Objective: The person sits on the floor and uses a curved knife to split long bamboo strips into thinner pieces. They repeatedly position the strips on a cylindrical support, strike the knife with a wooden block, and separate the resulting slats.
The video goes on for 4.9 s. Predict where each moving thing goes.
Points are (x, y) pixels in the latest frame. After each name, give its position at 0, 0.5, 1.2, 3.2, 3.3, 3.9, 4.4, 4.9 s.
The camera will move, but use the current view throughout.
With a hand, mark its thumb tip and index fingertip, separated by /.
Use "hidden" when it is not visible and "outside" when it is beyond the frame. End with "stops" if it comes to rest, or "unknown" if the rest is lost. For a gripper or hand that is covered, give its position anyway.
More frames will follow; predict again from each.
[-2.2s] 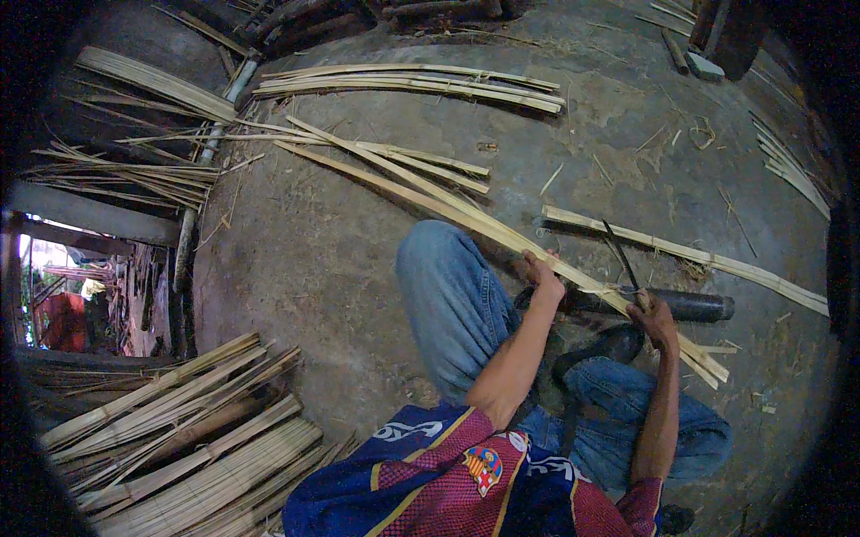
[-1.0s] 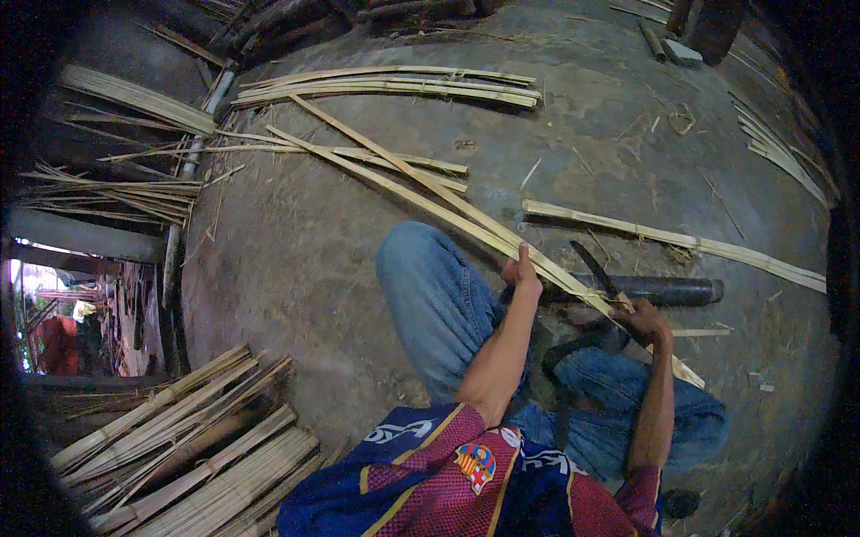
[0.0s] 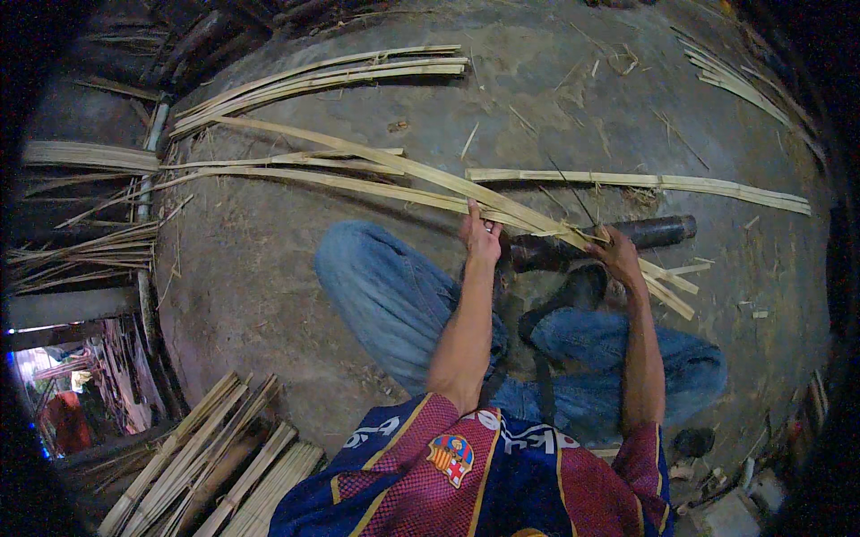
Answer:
curved knife with wooden handle: (580, 201) (578, 203) (582, 184) (771, 251) (768, 252) (712, 249) (677, 249) (648, 228)
long bamboo strip with dark back: (450, 204) (458, 208) (460, 217) (743, 223) (741, 221) (695, 260) (682, 217) (673, 219)
long pale bamboo strip: (460, 187) (467, 190) (471, 198) (758, 218) (756, 217) (713, 267) (695, 223) (680, 218)
left hand: (469, 202)/(476, 203) (471, 205)/(474, 207) (465, 212)/(467, 216) (623, 204)/(614, 191) (610, 230)/(601, 212) (579, 277)/(556, 263) (529, 218)/(502, 202) (521, 232)/(497, 225)
right hand: (591, 246)/(601, 234) (587, 247)/(594, 240) (591, 240)/(597, 230) (720, 222)/(707, 227) (722, 223)/(708, 228) (659, 253)/(646, 240) (656, 245)/(649, 253) (628, 248)/(631, 257)

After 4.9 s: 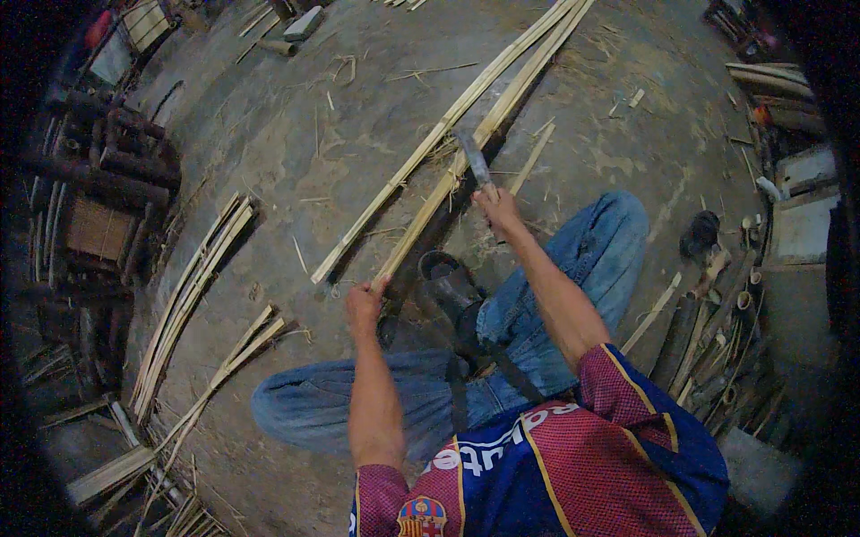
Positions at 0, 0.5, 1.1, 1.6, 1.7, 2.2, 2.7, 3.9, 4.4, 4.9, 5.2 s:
curved knife with wooden handle: (476, 164) (451, 184) (457, 182) (438, 197) (462, 183) (427, 216) (441, 164) (444, 184) (508, 156) (483, 157) (499, 154)
long bamboo strip with dark back: (481, 137) (470, 148) (470, 147) (448, 149) (457, 147) (446, 150) (465, 147) (462, 139) (472, 143) (457, 144) (458, 143)
long pale bamboo strip: (485, 129) (467, 139) (469, 139) (444, 144) (451, 143) (441, 149) (460, 146) (452, 137) (465, 141) (445, 145) (448, 142)
left hand: (388, 279)/(372, 291) (386, 282)/(370, 291) (384, 281)/(369, 291) (379, 278)/(368, 291) (380, 278)/(369, 292) (377, 275)/(361, 287) (398, 272)/(384, 286) (397, 265)/(376, 270) (410, 263)/(390, 262) (394, 263)/(377, 257) (397, 260)/(381, 262)
right hand: (477, 196)/(489, 196) (471, 207)/(482, 202) (471, 219)/(477, 209) (466, 221)/(473, 211) (465, 224)/(472, 214) (455, 233)/(461, 223) (460, 207)/(473, 203) (488, 189)/(499, 193) (508, 181)/(518, 192) (495, 189)/(510, 200) (504, 182)/(512, 203)

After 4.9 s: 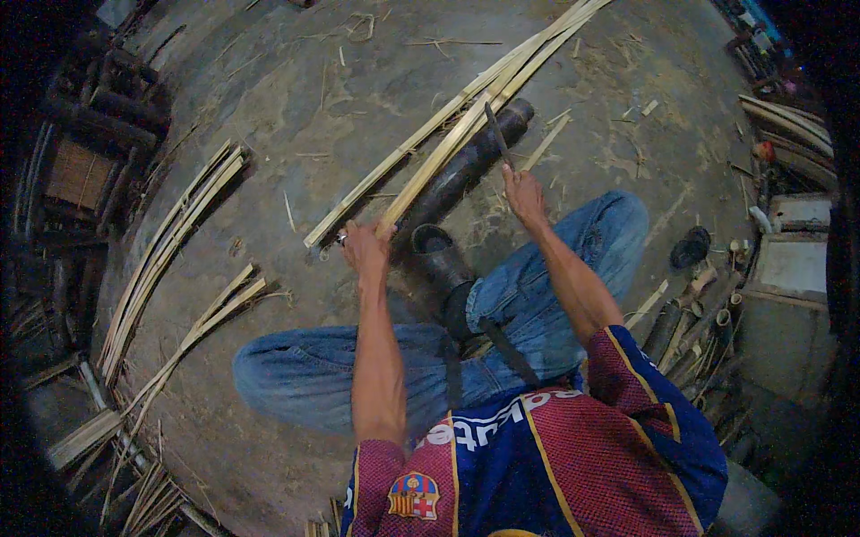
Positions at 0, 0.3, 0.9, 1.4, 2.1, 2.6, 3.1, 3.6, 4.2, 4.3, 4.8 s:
curved knife with wooden handle: (497, 134) (514, 134) (419, 230) (433, 218) (510, 136) (471, 146) (476, 156) (476, 159) (529, 158) (531, 186) (531, 186)
long bamboo strip with dark back: (474, 117) (475, 115) (480, 122) (482, 118) (474, 131) (464, 132) (471, 137) (470, 142) (462, 120) (476, 117) (476, 107)
long pale bamboo strip: (470, 114) (472, 113) (448, 142) stops
left hand: (391, 230)/(374, 221) (395, 227)/(377, 227) (402, 241)/(400, 260) (402, 248)/(399, 268) (389, 266)/(387, 284) (384, 237)/(378, 258) (382, 252)/(375, 272) (377, 254)/(369, 267) (369, 253)/(342, 242) (363, 250)/(339, 238) (352, 245)/(336, 228)
right hand: (506, 168)/(517, 181) (516, 162)/(519, 185) (454, 232)/(475, 236) (470, 214)/(489, 215) (511, 165)/(530, 177) (492, 171)/(511, 183) (488, 181)/(507, 193) (495, 176)/(512, 183) (500, 172)/(512, 173) (511, 158)/(526, 156) (676, 275)/(682, 278)

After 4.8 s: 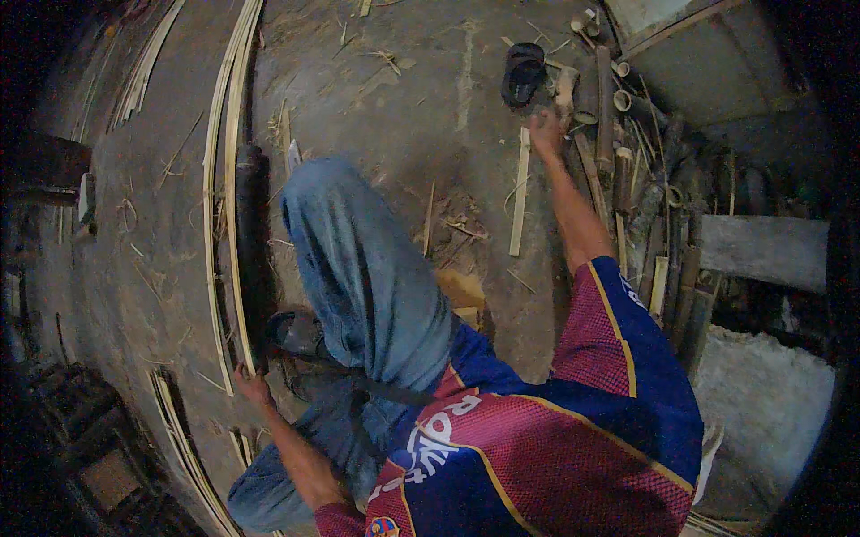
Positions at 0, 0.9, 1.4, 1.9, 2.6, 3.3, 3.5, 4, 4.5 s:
curved knife with wooden handle: (293, 157) (293, 157) (293, 157) (293, 157) (293, 157) (293, 157) (293, 157) (287, 199) (245, 196)
long bamboo strip with dark back: (231, 181) (203, 219) (186, 251) (182, 238) (209, 235) (219, 221) (217, 229) (208, 227) (214, 218)
dark cylindrical bamboo support: (253, 248) (212, 244) (198, 268) (203, 272) (231, 270) (242, 259) stops
crooked wooden block: (564, 101) (572, 106) (463, 82) (263, 364) (252, 359) (248, 342) (251, 339) (251, 351) (251, 351)
left hand: (258, 366)/(241, 364) (191, 352)/(184, 355) (174, 349)/(174, 349) (182, 347)/(182, 344) (236, 355)/(222, 360) (238, 348)/(233, 359) (238, 350)/(234, 356) (236, 357)/(241, 365) (240, 362)/(244, 373)
right hand: (528, 113)/(538, 109) (557, 118)/(557, 116) (524, 126)/(494, 121) (306, 354)/(312, 350) (277, 323)/(278, 313) (272, 309)/(274, 288) (284, 335)/(283, 314) (304, 225)/(312, 201) (270, 217)/(288, 207)

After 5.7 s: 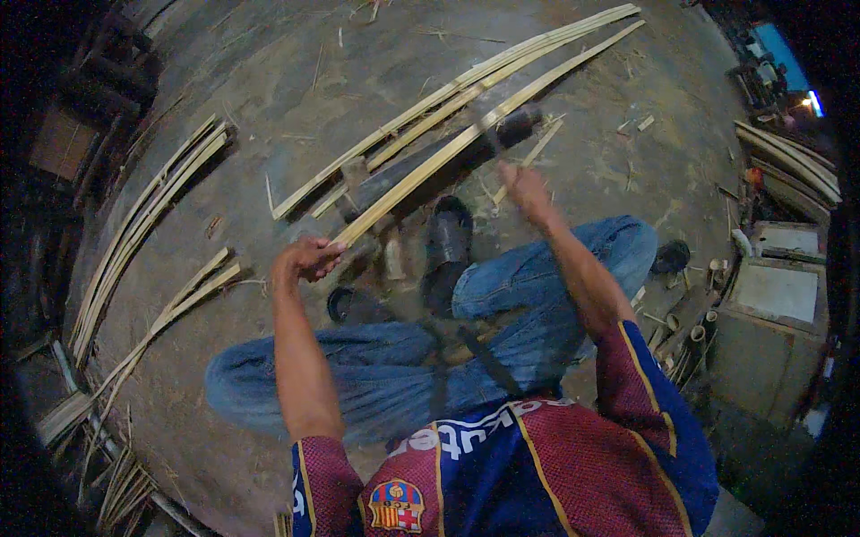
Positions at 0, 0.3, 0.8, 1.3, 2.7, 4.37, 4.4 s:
curved knife with wooden handle: (494, 144) (574, 142) (495, 126) (448, 185) (444, 161) (454, 124) (440, 127)
long bamboo strip with dark back: (473, 133) (481, 132) (476, 130) (459, 121) (474, 112) (423, 133) (412, 137)
left hand: (346, 245)/(333, 260) (339, 251)/(326, 260) (351, 218)/(346, 227) (346, 218)/(341, 225) (345, 220)/(341, 219) (264, 302)/(254, 309) (255, 314)/(246, 314)
right hand: (496, 178)/(503, 184) (553, 156)/(554, 173) (506, 163)/(516, 169) (487, 208)/(502, 205) (465, 191)/(476, 197) (472, 154)/(484, 150) (462, 160)/(476, 156)

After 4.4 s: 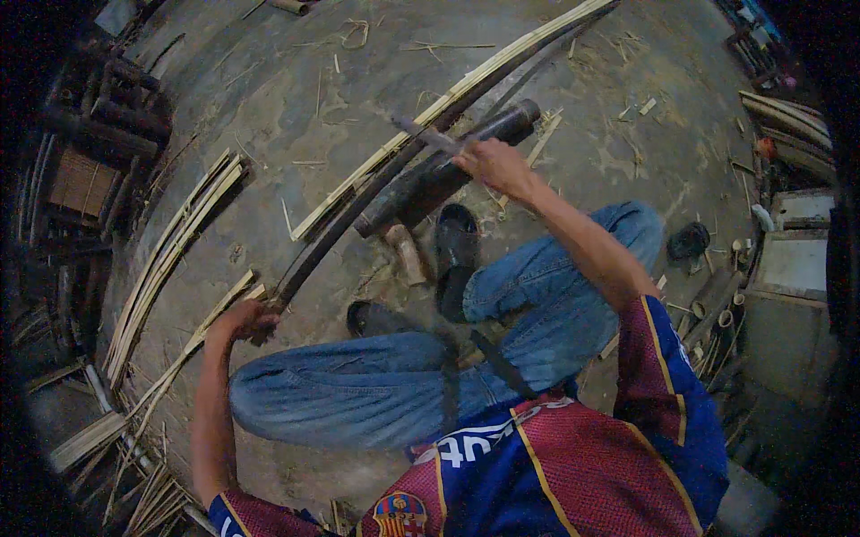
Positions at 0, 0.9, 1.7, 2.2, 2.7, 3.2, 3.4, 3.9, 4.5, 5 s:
curved knife with wooden handle: (430, 136) (394, 206) (441, 162) (406, 205) (456, 145) (521, 106) (488, 119) (464, 106) (467, 131) (463, 109)
long bamboo strip with dark back: (414, 148) (431, 163) (424, 182) (403, 189) (396, 212) (381, 240) (379, 246) (368, 248) (372, 242) (379, 265)
left hand: (280, 321)/(272, 323) (344, 259)/(338, 270) (287, 363)/(274, 359) (343, 276)/(334, 282) (326, 300)/(319, 305) (279, 387)/(278, 397) (275, 409)/(276, 420) (266, 413)/(268, 425) (351, 282)/(348, 294) (341, 329)/(337, 337)
right hand: (460, 164)/(475, 158) (424, 233)/(436, 223) (474, 183)/(491, 176) (427, 223)/(445, 223) (469, 182)/(485, 180) (526, 135)/(540, 139) (514, 138)/(528, 134) (486, 126)/(504, 126) (487, 158)/(508, 159) (484, 141)/(498, 138)

